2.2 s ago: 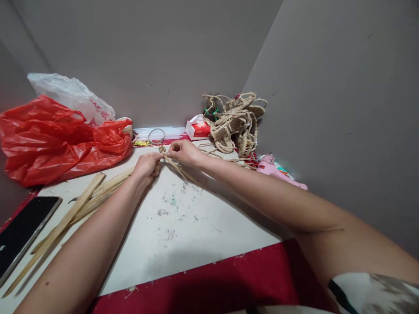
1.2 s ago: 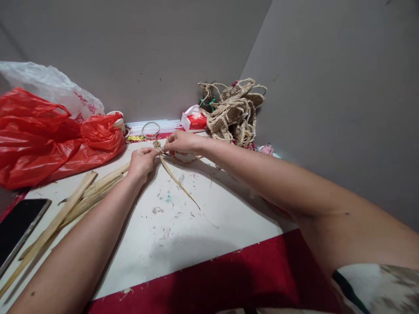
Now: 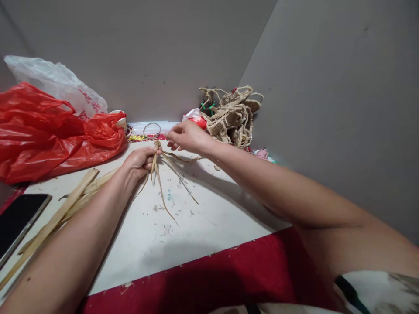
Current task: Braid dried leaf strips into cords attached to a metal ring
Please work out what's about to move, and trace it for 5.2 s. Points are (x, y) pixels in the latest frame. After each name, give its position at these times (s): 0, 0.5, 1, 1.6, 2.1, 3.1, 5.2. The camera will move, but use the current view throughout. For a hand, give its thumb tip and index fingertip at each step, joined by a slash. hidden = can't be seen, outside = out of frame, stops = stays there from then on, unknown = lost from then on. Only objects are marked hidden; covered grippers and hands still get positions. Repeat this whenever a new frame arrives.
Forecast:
wide dried leaf strip: (54, 222) (54, 222) (54, 222) (54, 222) (54, 222) (54, 222) (197, 146)
left hand: (160, 153)/(159, 152) (160, 155)/(160, 154) (164, 158)/(164, 157) (160, 159)/(157, 163) (173, 167)/(170, 172) (164, 156)/(165, 160) (161, 151)/(163, 155)
right hand: (163, 139)/(167, 148) (152, 150)/(164, 156) (158, 154)/(164, 158) (159, 156)/(167, 155) (161, 157)/(167, 155) (164, 159)/(167, 162) (130, 107)/(132, 103)

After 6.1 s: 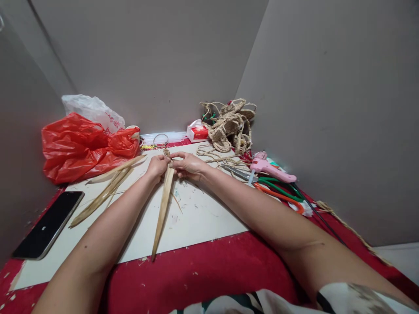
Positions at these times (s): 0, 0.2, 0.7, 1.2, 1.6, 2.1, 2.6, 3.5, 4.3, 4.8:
wide dried leaf strip: (164, 206) (167, 205) (155, 201) (154, 201) (160, 200) (158, 199) (160, 200) (187, 203) (176, 208) (181, 207)
right hand: (170, 166)/(170, 158) (173, 166)/(172, 155) (172, 165)/(171, 154) (170, 165)/(171, 155) (170, 160)/(175, 159) (171, 167)/(174, 167) (170, 168)/(174, 167) (173, 172)/(177, 171) stops

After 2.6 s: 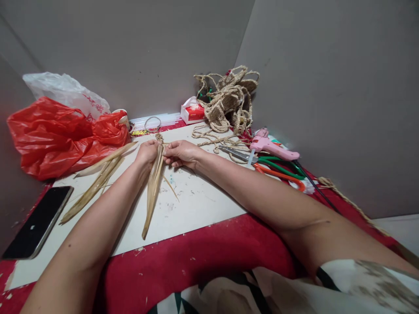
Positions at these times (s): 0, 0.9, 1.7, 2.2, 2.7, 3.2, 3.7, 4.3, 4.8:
wide dried leaf strip: (153, 190) (182, 191) (170, 197) (175, 196) (179, 196) (191, 188) (194, 181) (196, 170) (183, 189)
left hand: (164, 144)/(161, 144) (162, 143)/(159, 145) (161, 143)/(160, 146) (161, 142)/(160, 146) (163, 143)/(161, 146) (161, 142)/(159, 146) (159, 141)/(158, 146) (159, 144)/(155, 146) (156, 139)/(159, 145)
right hand: (162, 154)/(166, 153) (165, 159)/(169, 158) (160, 153)/(164, 155) (162, 154)/(166, 158) (164, 155)/(166, 158) (162, 152)/(169, 156) (166, 156)/(171, 156) (192, 119)/(202, 126) unknown

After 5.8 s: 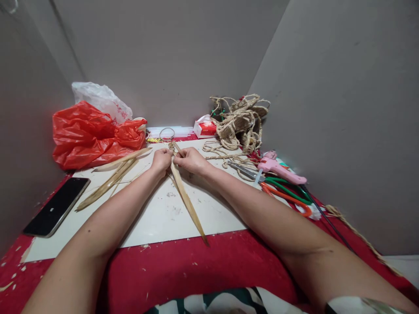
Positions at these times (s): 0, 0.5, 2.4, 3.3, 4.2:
wide dried leaf strip: (187, 201) (195, 197) (96, 196) stops
thin dried leaf strip: hidden hidden (179, 139) (215, 187) (210, 186)
right hand: (175, 162)/(178, 164) (178, 161)/(179, 164) (156, 131)/(149, 132) (181, 161)/(193, 168) (177, 148)/(182, 153)

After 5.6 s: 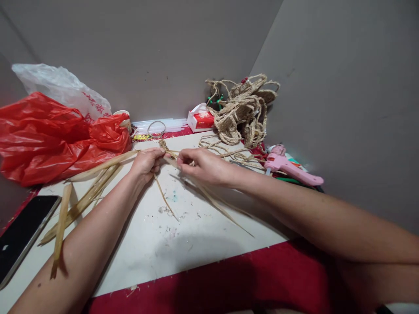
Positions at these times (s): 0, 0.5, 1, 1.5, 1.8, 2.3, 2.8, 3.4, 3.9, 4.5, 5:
thin dried leaf strip: (213, 202) (203, 197) (204, 198) (215, 210) (236, 227) stops
right hand: (180, 167)/(181, 171) (170, 156)/(174, 157) (173, 158)/(174, 158) (180, 176)/(180, 173) (194, 157)/(198, 163) (169, 154)/(175, 156) (172, 152)/(176, 157) (165, 162)/(165, 168) (169, 143)/(176, 153) (160, 150)/(167, 158) (162, 156)/(167, 161)

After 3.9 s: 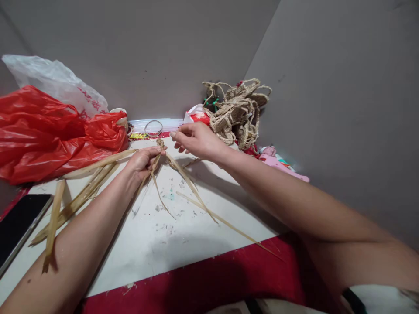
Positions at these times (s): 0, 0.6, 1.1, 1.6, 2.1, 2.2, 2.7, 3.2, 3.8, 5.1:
left hand: (164, 154)/(165, 151) (164, 155)/(164, 152) (164, 158)/(165, 155) (161, 163)/(158, 167) (175, 186)/(176, 182) (189, 205)/(187, 207) (163, 154)/(167, 158) (164, 158)/(165, 162) (167, 157)/(165, 161) (165, 155)/(161, 158)
right hand: (167, 142)/(174, 152) (158, 149)/(165, 157) (160, 155)/(165, 160) (162, 158)/(166, 159) (163, 159)/(165, 161) (164, 159)/(167, 159) (163, 156)/(169, 155) (164, 160)/(171, 162) (172, 158)/(175, 162) (157, 149)/(168, 159)

